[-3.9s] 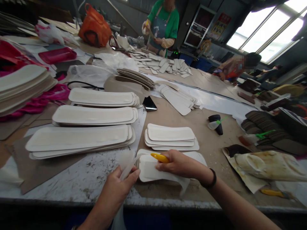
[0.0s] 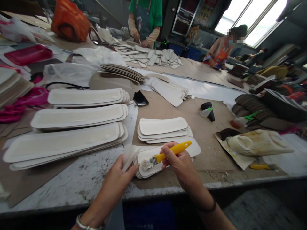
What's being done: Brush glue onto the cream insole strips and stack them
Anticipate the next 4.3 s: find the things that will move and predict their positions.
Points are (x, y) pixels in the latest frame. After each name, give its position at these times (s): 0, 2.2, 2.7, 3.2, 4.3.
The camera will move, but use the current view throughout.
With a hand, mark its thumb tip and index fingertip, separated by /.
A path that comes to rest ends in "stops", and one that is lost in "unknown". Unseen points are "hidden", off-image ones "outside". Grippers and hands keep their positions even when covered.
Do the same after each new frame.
yellow-handled glue brush: (166, 155) hidden hidden (187, 158) (160, 150)
bunch of translucent white strips: (129, 158) hidden hidden (131, 177) (130, 189)
translucent white strip: hidden hidden hidden (187, 171) (166, 160)

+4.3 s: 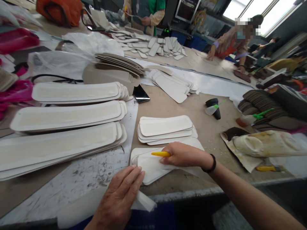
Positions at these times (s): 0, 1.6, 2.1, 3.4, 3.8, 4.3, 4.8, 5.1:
yellow-handled glue brush: (163, 154) (194, 144) (214, 153) (223, 180) (221, 171) (238, 136) (181, 165) (181, 164)
cream insole strip: (169, 161) (169, 161) (169, 161) (164, 174) (164, 166) (170, 125) stops
bunch of translucent white strips: (130, 201) hidden (141, 198) (109, 195) (115, 178) (124, 174) (130, 171) (131, 169)
translucent white strip: (170, 166) (162, 162) (169, 161) (163, 175) (164, 166) (170, 125) stops
right hand: (162, 162)/(168, 165) (194, 149)/(198, 149) (209, 150)/(208, 155) (207, 168)/(210, 176) (208, 157)/(210, 165) (241, 120)/(225, 128) (185, 156)/(179, 159) (175, 160)/(178, 161)

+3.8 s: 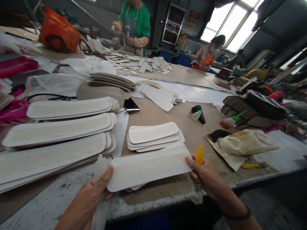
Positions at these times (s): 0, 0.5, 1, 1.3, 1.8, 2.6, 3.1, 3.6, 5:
yellow-handled glue brush: (199, 167) (210, 135) (161, 164) (163, 164) (196, 155) (155, 177) (189, 156) (180, 178) (157, 166)
cream insole strip: (150, 169) (156, 131) stops
bunch of translucent white strips: (101, 182) (110, 180) (117, 178) (119, 176) (118, 177) (119, 176) (118, 179) (127, 184) (126, 229)
translucent white strip: (150, 169) (156, 131) stops
right hand: (186, 156)/(191, 164) (208, 122)/(201, 130) (163, 155)/(162, 160) (157, 161)/(161, 162) (188, 152)/(186, 152) (153, 176)/(155, 178) (184, 154)/(185, 155) (161, 180)/(162, 181) (150, 173)/(157, 177)

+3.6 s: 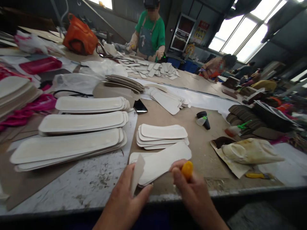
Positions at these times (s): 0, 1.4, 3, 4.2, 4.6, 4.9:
yellow-handled glue brush: (186, 171) (163, 162) (183, 148) (193, 148) (200, 156) (208, 164)
bunch of translucent white strips: (137, 174) (135, 213) (137, 198) (137, 199) (135, 202) (111, 188)
translucent white strip: hidden (173, 178) (158, 163) (159, 162) (160, 163) (166, 162)
left hand: (146, 181)/(139, 166) (134, 197)/(130, 199) (133, 192)/(141, 172) (134, 186)/(141, 171) (133, 188)/(138, 172) (125, 180)/(121, 167)
right hand: (169, 171)/(169, 173) (157, 167)/(163, 171) (180, 151)/(183, 151) (189, 148)/(189, 150) (189, 149)/(191, 152) (195, 151)/(200, 159)

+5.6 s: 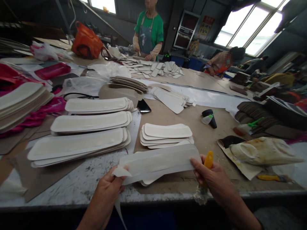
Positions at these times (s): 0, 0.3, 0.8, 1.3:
bunch of translucent white strips: (120, 174) (119, 171) (111, 169) (117, 170)
translucent white strip: (161, 165) (158, 166) (154, 165) (160, 161)
left hand: (132, 168)/(130, 164) (128, 167)/(126, 164) (126, 165)/(128, 171) (134, 163)/(130, 174)
right hand: (190, 158)/(196, 167) (189, 160)/(195, 167) (194, 155)/(195, 162) (192, 154)/(196, 160)

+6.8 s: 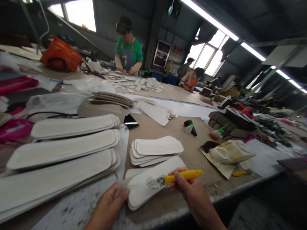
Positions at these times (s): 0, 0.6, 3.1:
yellow-handled glue brush: (174, 178) (161, 182) hidden
bunch of translucent white strips: (122, 188) (116, 199) hidden
right hand: (176, 173)/(173, 176) (158, 175)/(159, 179) unknown

